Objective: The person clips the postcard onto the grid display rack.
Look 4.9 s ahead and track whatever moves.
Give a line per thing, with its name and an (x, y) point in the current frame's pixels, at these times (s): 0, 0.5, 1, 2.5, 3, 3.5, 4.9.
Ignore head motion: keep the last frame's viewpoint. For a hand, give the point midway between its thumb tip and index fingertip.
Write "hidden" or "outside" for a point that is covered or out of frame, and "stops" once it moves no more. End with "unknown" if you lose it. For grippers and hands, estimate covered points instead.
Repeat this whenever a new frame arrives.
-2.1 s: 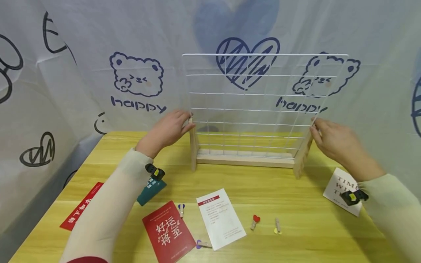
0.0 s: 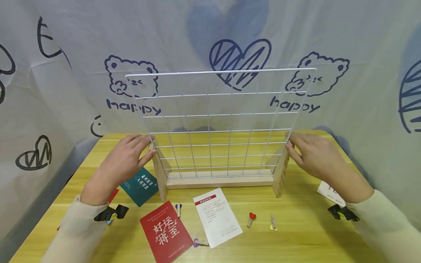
left hand: (156, 147) (157, 147) (155, 149) (237, 192) (251, 201) (254, 208) (251, 215)
right hand: (282, 143) (282, 143) (289, 144) (323, 171) (329, 176) (333, 178) (330, 180)

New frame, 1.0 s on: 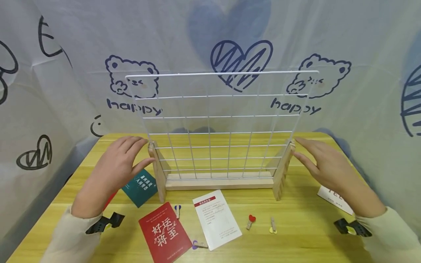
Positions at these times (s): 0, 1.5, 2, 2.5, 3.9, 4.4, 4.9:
left hand: (154, 149) (237, 194) (250, 203) (253, 210) (250, 217) (249, 219) (249, 215)
right hand: (289, 146) (324, 173) (330, 178) (334, 181) (331, 183) (327, 178) (330, 173)

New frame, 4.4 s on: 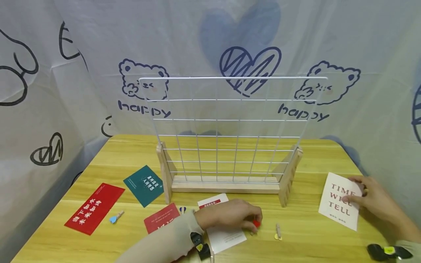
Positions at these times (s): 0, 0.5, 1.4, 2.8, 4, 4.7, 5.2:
TIME WILL TELL postcard: (341, 201) (339, 199) (339, 198) (319, 159) (287, 131) (281, 124) (281, 124)
red heart clothespin: (257, 224) (256, 219) (256, 198) (259, 146) (273, 106) (282, 95) (286, 95)
left hand: (254, 223) (254, 219) (255, 196) (260, 144) (276, 104) (286, 90) (288, 86)
right hand: (335, 185) (337, 180) (347, 176) (334, 136) (303, 111) (295, 101) (295, 99)

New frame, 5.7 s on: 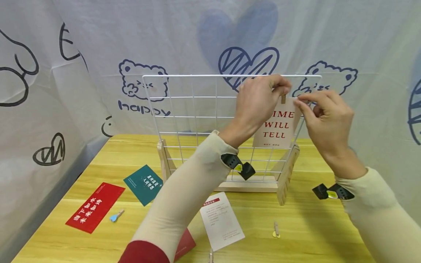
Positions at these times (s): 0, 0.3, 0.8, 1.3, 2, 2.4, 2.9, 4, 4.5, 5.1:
left hand: (284, 89) (284, 90) (284, 89) (279, 90) (273, 104) (264, 115) (251, 133) (224, 175) (214, 188) (210, 194)
right hand: (293, 100) (293, 100) (293, 100) (294, 100) (294, 100) (298, 103) (299, 123) (287, 174) (276, 194) (271, 212)

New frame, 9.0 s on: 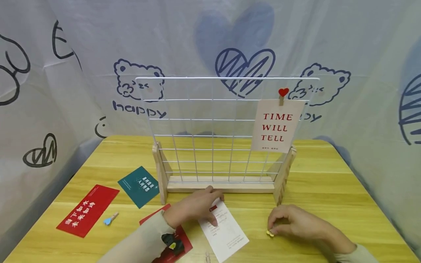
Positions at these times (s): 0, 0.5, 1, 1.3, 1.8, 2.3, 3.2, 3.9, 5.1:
white postcard with red header: (220, 229) (221, 229) (222, 222) (219, 216) (216, 212) (214, 192) (216, 163) (219, 140) (223, 123)
yellow heart clothespin: (270, 233) (268, 220) (273, 213) (271, 210) (273, 199) (272, 186) (264, 163) (257, 145) (242, 105)
left hand: (219, 208) (218, 207) (220, 198) (216, 195) (214, 187) (211, 172) (213, 142) (215, 124) (218, 103)
right hand: (266, 226) (264, 212) (265, 206) (264, 204) (264, 194) (264, 178) (260, 161) (256, 143) (241, 103)

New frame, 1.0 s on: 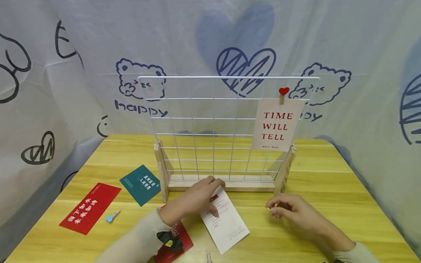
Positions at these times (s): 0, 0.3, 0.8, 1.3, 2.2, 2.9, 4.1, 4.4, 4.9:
white postcard with red header: (223, 220) (219, 214) (217, 210) (215, 190) (217, 161) (220, 138) (224, 122) (225, 121) (228, 119)
yellow heart clothespin: (273, 211) (271, 209) (274, 197) (272, 184) (264, 161) (258, 144) (243, 104) (240, 93) (234, 92)
left hand: (221, 197) (217, 194) (215, 185) (212, 170) (213, 141) (216, 123) (219, 102) (221, 100) (223, 98)
right hand: (266, 204) (264, 202) (264, 193) (265, 177) (260, 160) (256, 141) (242, 102) (240, 89) (234, 87)

